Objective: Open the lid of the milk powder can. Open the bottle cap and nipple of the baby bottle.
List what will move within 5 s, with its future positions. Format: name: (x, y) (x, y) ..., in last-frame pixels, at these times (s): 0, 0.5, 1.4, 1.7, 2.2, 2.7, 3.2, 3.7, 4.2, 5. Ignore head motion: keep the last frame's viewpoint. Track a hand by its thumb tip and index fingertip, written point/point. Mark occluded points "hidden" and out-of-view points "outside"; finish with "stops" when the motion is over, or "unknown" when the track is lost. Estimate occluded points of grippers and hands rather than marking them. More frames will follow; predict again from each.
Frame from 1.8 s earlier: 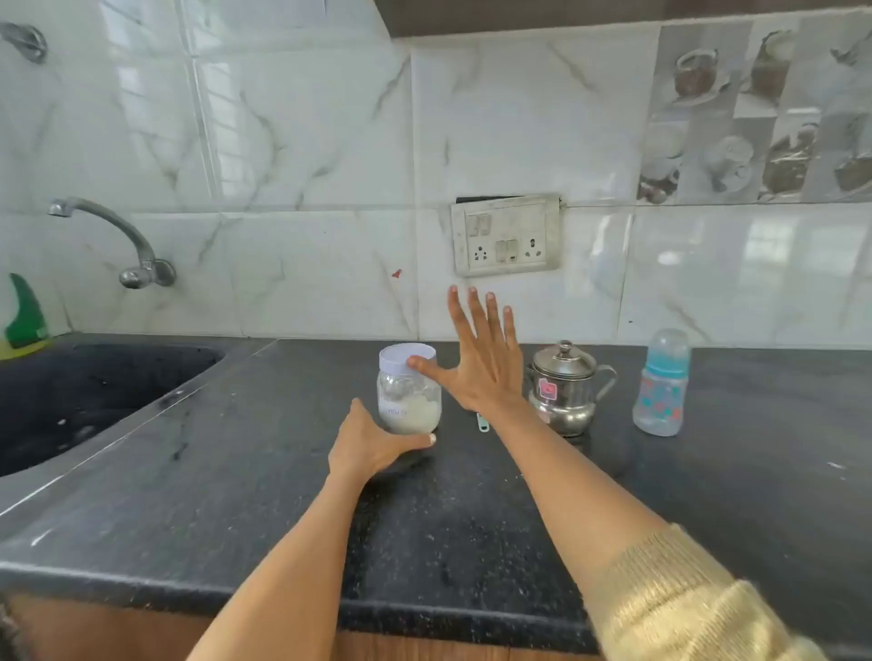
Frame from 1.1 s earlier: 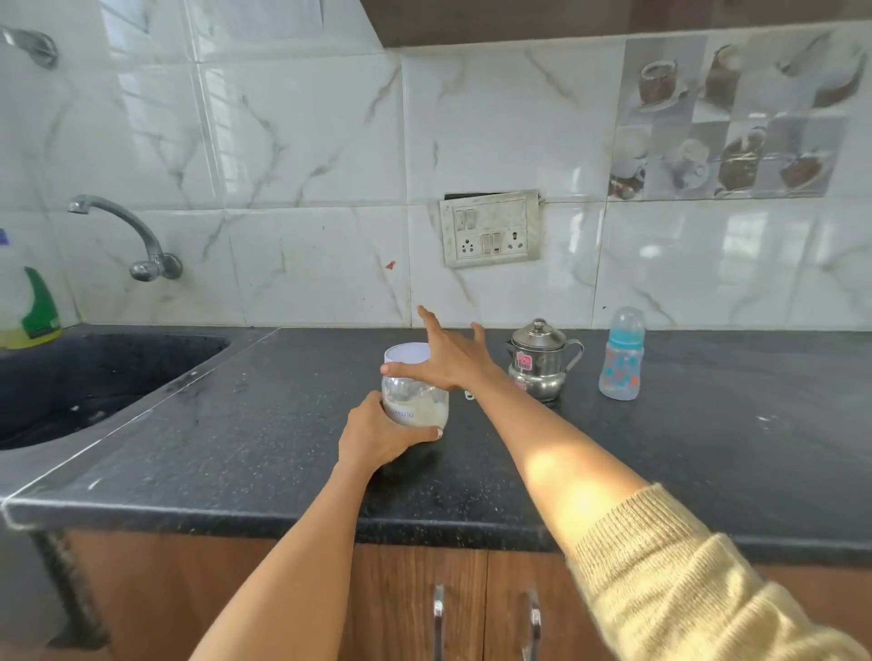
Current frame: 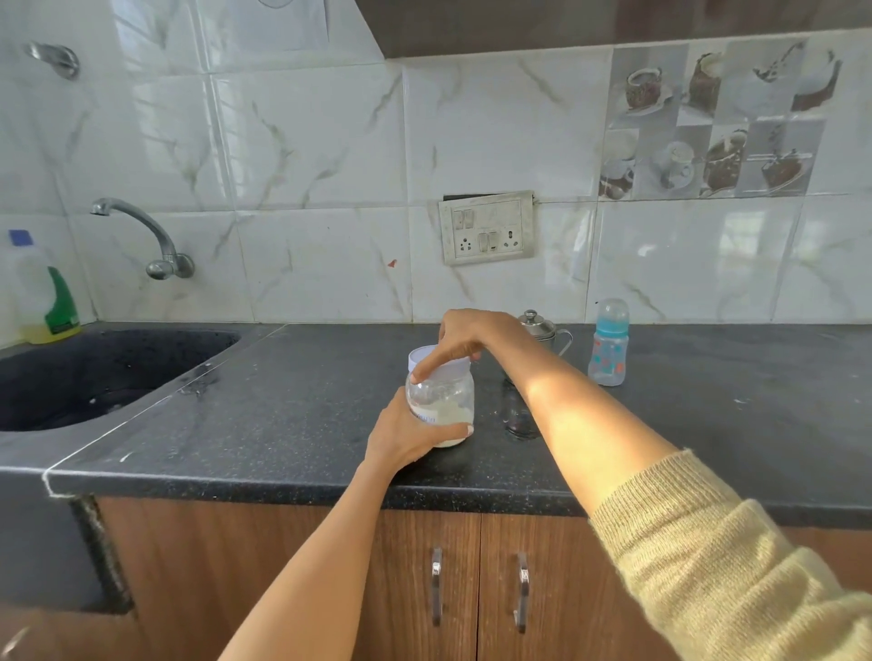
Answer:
lavender jar lid: (439, 360) (440, 360) (441, 360) (440, 360) (440, 360) (450, 322) (477, 358) hidden hidden (465, 393)
left hand: (471, 427)/(436, 388) (468, 427)/(436, 391) (467, 432)/(433, 400) (467, 431)/(432, 400) (465, 431)/(431, 400) (466, 433)/(435, 401) (463, 433)/(428, 399) (462, 434)/(426, 400) (466, 434)/(426, 398) (603, 388)/(526, 325)
right hand: (413, 379)/(452, 361) (433, 392)/(405, 356) (418, 370)/(400, 352) (415, 376)/(421, 351) (417, 373)/(415, 352) (457, 353)/(423, 312) (459, 378)/(482, 356) (448, 399)/(457, 389) (462, 410)/(478, 379) (568, 381)/(601, 358)

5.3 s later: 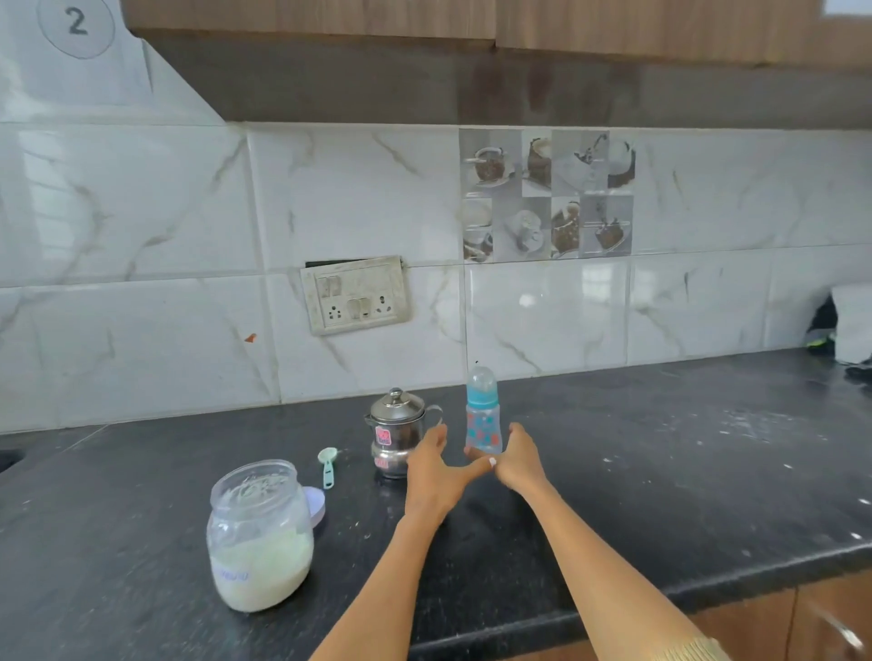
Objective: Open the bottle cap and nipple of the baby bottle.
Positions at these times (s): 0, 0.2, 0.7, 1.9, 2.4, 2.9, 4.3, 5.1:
patterned baby bottle: (482, 429) (482, 429) (471, 452) (395, 513) stops
clear bottle cap: (481, 380) (481, 380) (469, 399) (391, 450) (387, 459) (386, 456) (467, 492) (461, 500)
blue ring with nipple: (482, 398) (482, 398) (470, 420) (394, 475) stops
left hand: (495, 460)/(443, 422) (500, 451)/(455, 421) (492, 463)/(458, 437) (421, 480)/(383, 466) (420, 479)/(393, 470) (416, 478)/(385, 463) (414, 482)/(372, 462) (416, 484)/(382, 467)
right hand: (468, 450)/(505, 428) (473, 441)/(503, 419) (468, 464)/(480, 448) (405, 538)/(425, 504) (349, 437)/(400, 431) (374, 448)/(352, 435) (451, 494)/(486, 484) (343, 454)/(382, 441)

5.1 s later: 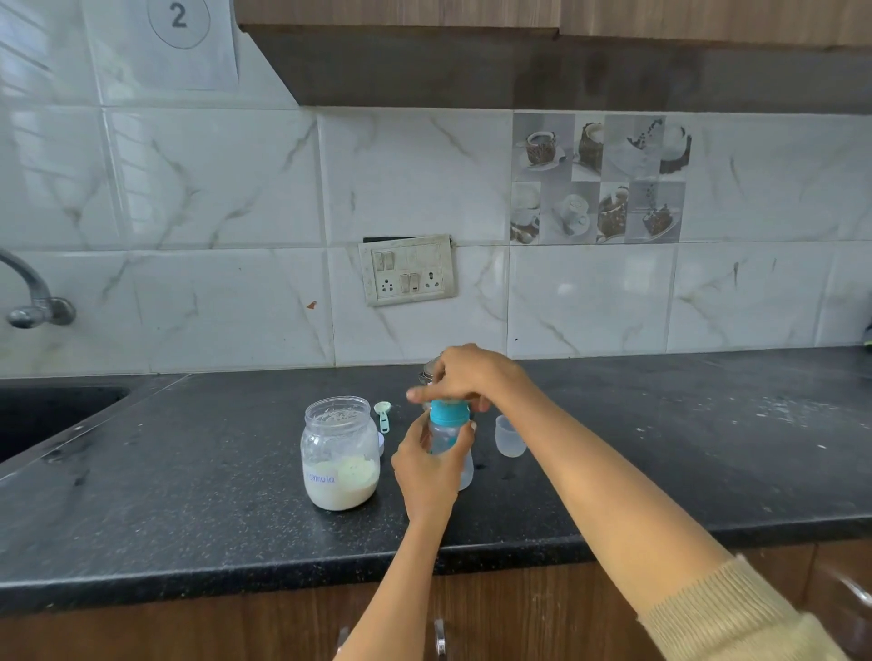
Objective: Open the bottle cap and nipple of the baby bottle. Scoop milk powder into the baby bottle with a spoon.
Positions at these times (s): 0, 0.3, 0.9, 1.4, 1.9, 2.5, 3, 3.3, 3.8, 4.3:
blue ring with nipple: (450, 412) (452, 413) (450, 412) (450, 411) (453, 409) (466, 372) (517, 445) (517, 475) stops
left hand: (469, 423)/(439, 410) (469, 423)/(439, 410) (469, 423)/(435, 409) (469, 424)/(433, 410) (470, 424)/(438, 410) (471, 424)/(428, 410) (470, 426)/(432, 412) (470, 426)/(431, 411) (471, 423)/(408, 406) (415, 390)/(342, 361)
right hand: (410, 393)/(439, 388) (431, 419)/(435, 399) (438, 411)/(430, 402) (438, 412)/(421, 399) (430, 422)/(417, 406) (477, 386)/(448, 369) (522, 459)/(495, 442) (515, 486)/(494, 470) (516, 464)/(497, 426) (423, 377)/(419, 359)

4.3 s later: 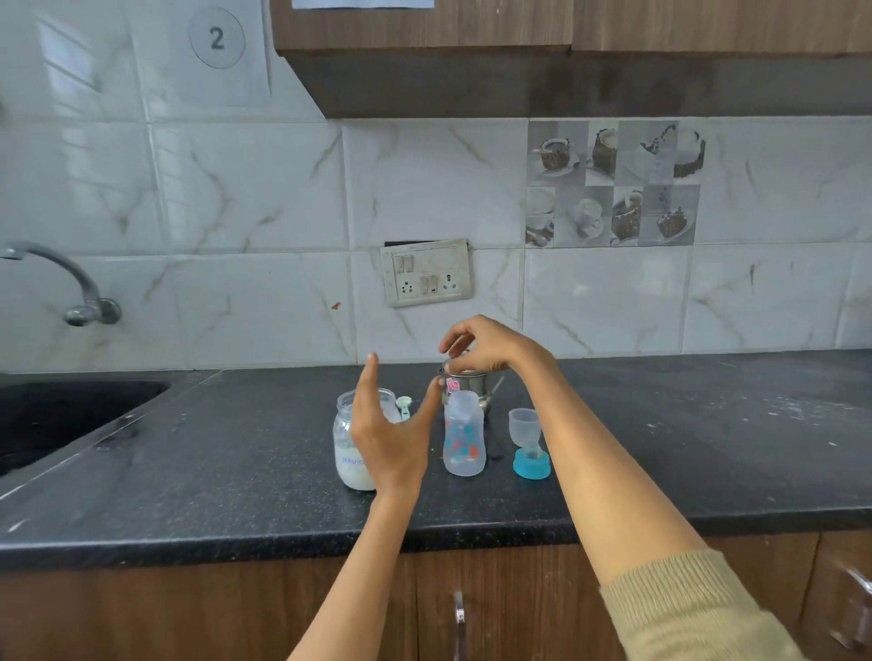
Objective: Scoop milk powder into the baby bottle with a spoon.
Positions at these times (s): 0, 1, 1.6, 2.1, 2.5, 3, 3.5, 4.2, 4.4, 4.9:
clear milk powder jar: (352, 444) (367, 432) (366, 434) (366, 437) stops
small green spoon: (405, 406) hidden (389, 353) (374, 401) (369, 427) (360, 435) (353, 411) (368, 401) (366, 401) (403, 370)
left hand: (437, 380)/(372, 354) (404, 463)/(348, 420) (405, 467)/(354, 431) (409, 471)/(359, 443) (407, 469)/(350, 437) (406, 469)/(346, 436) (407, 468)/(352, 434) (405, 467)/(350, 436) (405, 469)/(349, 436) (440, 439)/(320, 405)
right hand: (444, 370)/(439, 354) (407, 403)/(409, 407) (392, 359)/(402, 362) (375, 382)/(385, 375) (381, 385)/(367, 385) (351, 423)/(357, 409) (367, 394)/(372, 394) (392, 396)/(395, 396) (390, 396)/(394, 396) (428, 365)/(434, 368)

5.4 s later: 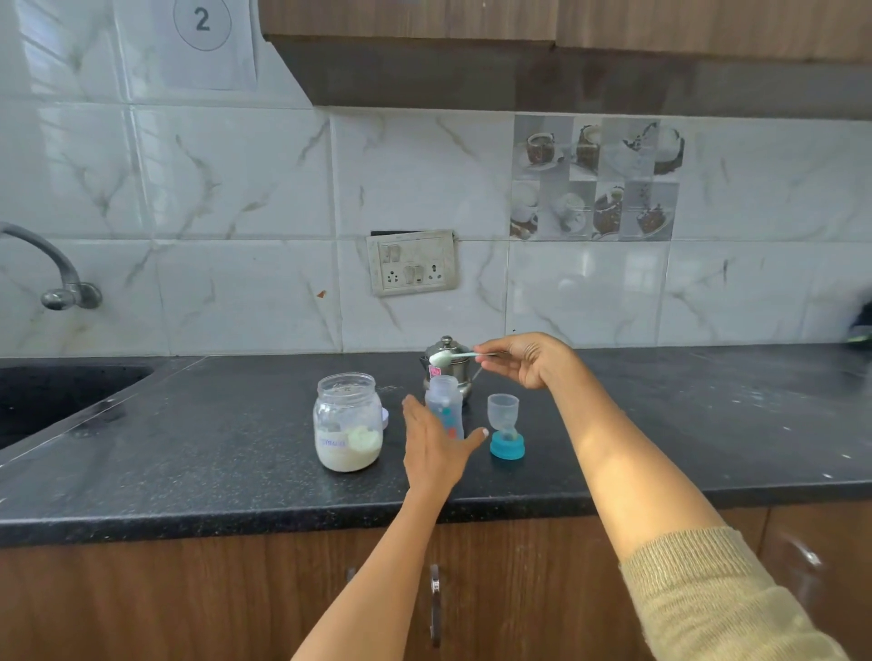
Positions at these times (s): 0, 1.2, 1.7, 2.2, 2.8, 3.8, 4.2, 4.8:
small green spoon: (451, 357) (446, 379) (452, 379) (455, 375) (433, 341) (356, 389) (367, 394) (364, 416)
left hand: (484, 428)/(411, 391) (454, 429)/(429, 407) (455, 430)/(433, 409) (457, 431)/(432, 409) (421, 389)/(377, 363) (375, 432)/(313, 420) (377, 430)/(312, 416) (449, 366)/(355, 324)
right hand: (473, 354)/(477, 356) (470, 370)/(459, 369) (471, 371)/(466, 368) (472, 374)/(477, 374) (452, 339)/(457, 339) (368, 380)/(370, 381) (355, 365)/(369, 375) (432, 318)/(446, 332)

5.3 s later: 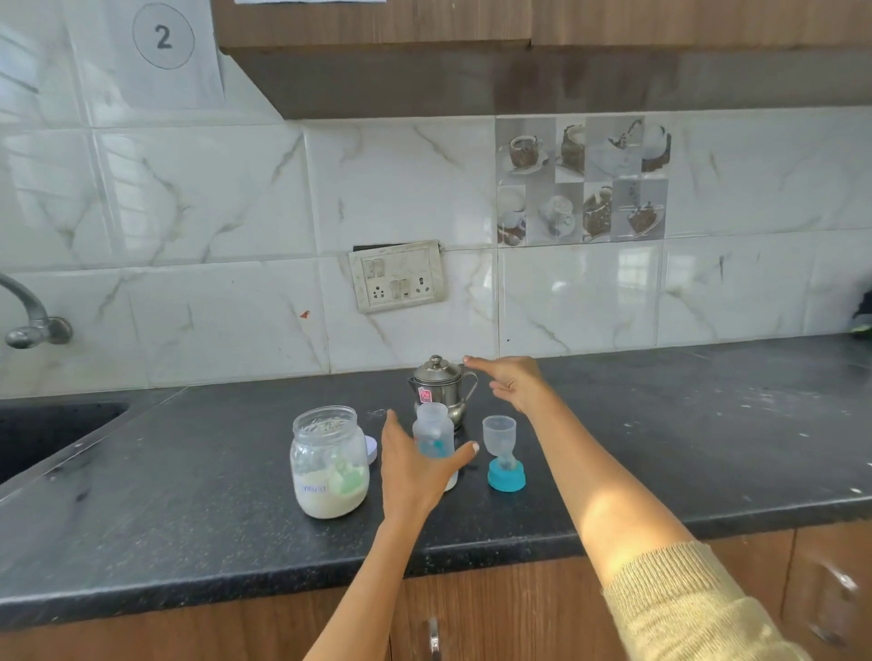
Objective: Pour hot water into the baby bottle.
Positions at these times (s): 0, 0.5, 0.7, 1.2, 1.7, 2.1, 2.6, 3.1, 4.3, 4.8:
small steel kettle: (437, 388) (437, 388) (437, 388) (438, 390) (478, 363) (491, 402) (478, 412) stops
left hand: (475, 441)/(388, 402) (458, 457)/(420, 428) (455, 456)/(420, 427) (454, 457)/(417, 428) stops
right hand: (462, 358)/(484, 370) (453, 377)/(466, 371) (462, 378)/(463, 375) (464, 378)/(464, 376) (508, 342)/(507, 342) (526, 370)/(523, 369) (506, 370)/(502, 368) (499, 361)/(497, 361) stops

